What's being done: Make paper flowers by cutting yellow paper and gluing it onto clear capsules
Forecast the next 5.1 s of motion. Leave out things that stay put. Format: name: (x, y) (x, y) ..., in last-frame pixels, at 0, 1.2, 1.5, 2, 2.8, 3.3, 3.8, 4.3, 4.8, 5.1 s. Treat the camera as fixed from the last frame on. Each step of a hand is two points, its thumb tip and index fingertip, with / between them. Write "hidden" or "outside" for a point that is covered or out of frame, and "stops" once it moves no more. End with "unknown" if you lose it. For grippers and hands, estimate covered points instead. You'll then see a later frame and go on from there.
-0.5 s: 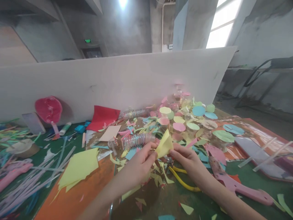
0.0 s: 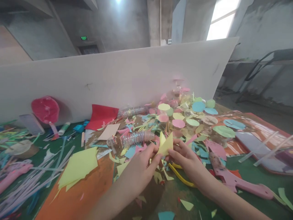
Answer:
yellow paper square: (166, 144) (165, 151) (166, 152) (168, 146) (166, 146) (164, 148) (148, 135) (141, 129) (128, 119) (137, 123)
red and yellow scissors: (178, 169) (178, 169) (178, 169) (178, 169) (178, 169) (178, 169) (174, 160) (172, 156) (175, 156) (173, 159)
left hand: (163, 154)/(160, 162) (160, 158)/(156, 166) (160, 159)/(157, 166) (163, 153)/(162, 160) (162, 152)/(160, 162) (157, 154)/(158, 159) (146, 143)/(144, 146) (140, 138)/(140, 139) (129, 129)/(127, 130) (137, 133)/(137, 133)
right hand: (168, 148)/(167, 146) (168, 147)/(166, 154) (168, 145)/(167, 154) (162, 156)/(161, 159) (166, 155)/(162, 168) (165, 155)/(166, 170) (182, 165)/(180, 164) (179, 161)/(178, 154) (166, 162)/(172, 153) (164, 168)/(170, 167)

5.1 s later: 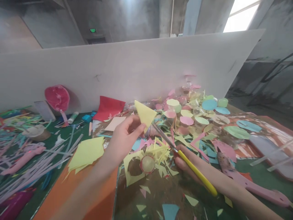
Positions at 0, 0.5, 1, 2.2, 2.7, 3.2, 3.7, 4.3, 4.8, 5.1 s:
yellow paper square: (146, 114) (153, 119) (155, 121) (157, 128) (160, 131) (164, 134) (168, 138) (161, 149) (161, 149) (157, 143)
red and yellow scissors: (181, 153) (181, 156) (181, 157) (181, 156) (180, 158) (180, 158) (180, 158) (181, 152) (185, 147) (183, 149)
left hand: (146, 124)/(145, 124) (156, 129)/(154, 131) (159, 133)/(155, 136) (160, 138)/(160, 142) (161, 138)/(159, 150) (162, 142)/(159, 155) (163, 143)/(160, 157) (159, 138)/(154, 150) (158, 143)/(156, 136) (153, 142)/(152, 145)
right hand: (172, 161)/(177, 161) (171, 160)/(172, 162) (171, 159)/(174, 164) (168, 161)/(175, 163) (166, 162)/(175, 164) (166, 162)/(175, 164) (167, 164)/(171, 162) (167, 155)/(180, 166) (173, 148)/(182, 161) (169, 152)/(181, 161)

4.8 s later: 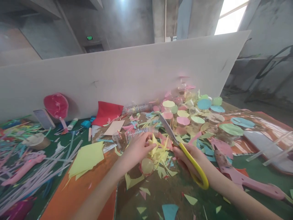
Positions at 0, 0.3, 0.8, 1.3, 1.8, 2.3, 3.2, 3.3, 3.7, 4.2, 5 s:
yellow paper square: (159, 151) (155, 145) (138, 123) (142, 132) (159, 145) (166, 159) (165, 160) (165, 159) (167, 154) (176, 153) (170, 155)
red and yellow scissors: (181, 147) (179, 149) (174, 154) (172, 156) (178, 154) stops
left hand: (156, 144)/(155, 138) (152, 144)/(150, 147) (135, 124)/(132, 126) (141, 131)/(136, 135) (160, 144)/(150, 149) (170, 155)/(170, 157) (166, 153)/(156, 157) (166, 151)/(156, 156) (169, 147)/(165, 152) (170, 150)/(170, 143) (162, 143)/(165, 143)
right hand: (169, 148)/(179, 161) (166, 153)/(179, 161) (172, 157)/(178, 157) (179, 159)/(179, 161) (166, 165)/(166, 143) (170, 170)/(166, 146) (164, 171)/(166, 146) (164, 170)/(167, 147) (176, 162)/(166, 145) (176, 144)/(172, 156) (172, 148)/(169, 157)

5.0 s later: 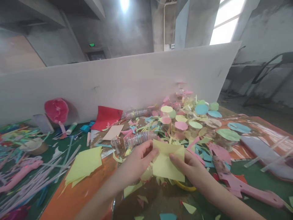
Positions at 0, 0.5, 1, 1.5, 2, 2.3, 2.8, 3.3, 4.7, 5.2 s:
yellow paper square: (168, 161) (175, 153) (168, 171) (168, 171) (164, 170) (163, 172) (165, 178) (166, 184) (162, 179) (171, 177)
clear capsule with red rim: (117, 144) (120, 144) (129, 136) (149, 139) (135, 162) (142, 171) (146, 171) (168, 184) (165, 196) (174, 171)
left hand: (160, 149)/(164, 149) (120, 142)/(118, 139) (133, 139)/(129, 128) (152, 147)/(144, 129) (136, 166)/(128, 154) (142, 178)/(133, 162) (149, 181)/(138, 166) (159, 187)/(157, 187) (141, 171)/(141, 179) (164, 187)/(158, 163)
right hand: (169, 154)/(167, 163) (174, 150)/(182, 159) (172, 152)/(172, 150) (192, 145)/(196, 158) (167, 181)/(176, 179) (166, 193)/(175, 187) (166, 186)/(166, 178) (170, 177)/(166, 175) (169, 182)/(166, 187) (173, 163)/(172, 169)

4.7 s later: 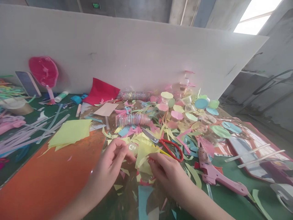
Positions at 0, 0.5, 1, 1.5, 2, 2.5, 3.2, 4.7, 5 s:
yellow paper square: (146, 156) (162, 161) stops
clear capsule with red rim: (146, 171) (159, 153) (171, 144) (175, 150) (177, 149) (177, 148) (175, 149) (175, 149) (174, 146)
pink hot glue gun: (214, 175) (214, 175) (214, 175) (214, 175) (214, 175) (214, 175) (214, 175) (248, 178) (238, 172)
left hand: (126, 146)/(126, 154) (146, 164)/(145, 143) (165, 148)/(163, 136) (165, 153)/(170, 142) (170, 151)/(171, 140) (170, 148)/(173, 138) (173, 152)/(168, 142) (174, 152)/(168, 142) (172, 147)/(164, 139)
right hand: (152, 161)/(148, 165) (160, 145)/(158, 150) (179, 134)/(177, 143) (177, 130)/(176, 139) (176, 134)/(176, 142) (180, 132)/(183, 144) (190, 153)/(187, 157) (232, 184)/(221, 170) unknown

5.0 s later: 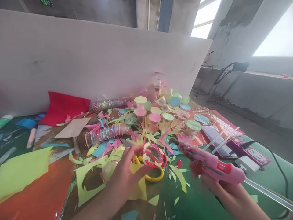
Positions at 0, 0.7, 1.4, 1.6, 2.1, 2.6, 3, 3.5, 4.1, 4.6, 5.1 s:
clear capsule with red rim: (154, 156) (154, 157) (154, 156) (154, 156) (152, 154) (144, 144) (144, 145) (144, 145) (142, 142) (142, 142) (140, 140)
pink hot glue gun: (212, 166) (188, 160) (185, 158) (185, 158) (186, 157) (189, 157) (186, 157) (185, 156) (184, 162) stops
left hand: (151, 160)/(144, 151) (147, 156)/(146, 147) (147, 157)/(144, 147) (147, 157)/(143, 147) (145, 156)/(141, 147) (141, 150)/(136, 141) (141, 151)/(136, 141) (141, 150)/(135, 141) (137, 147)/(132, 140) (138, 147)/(132, 140) (138, 144)/(132, 137)

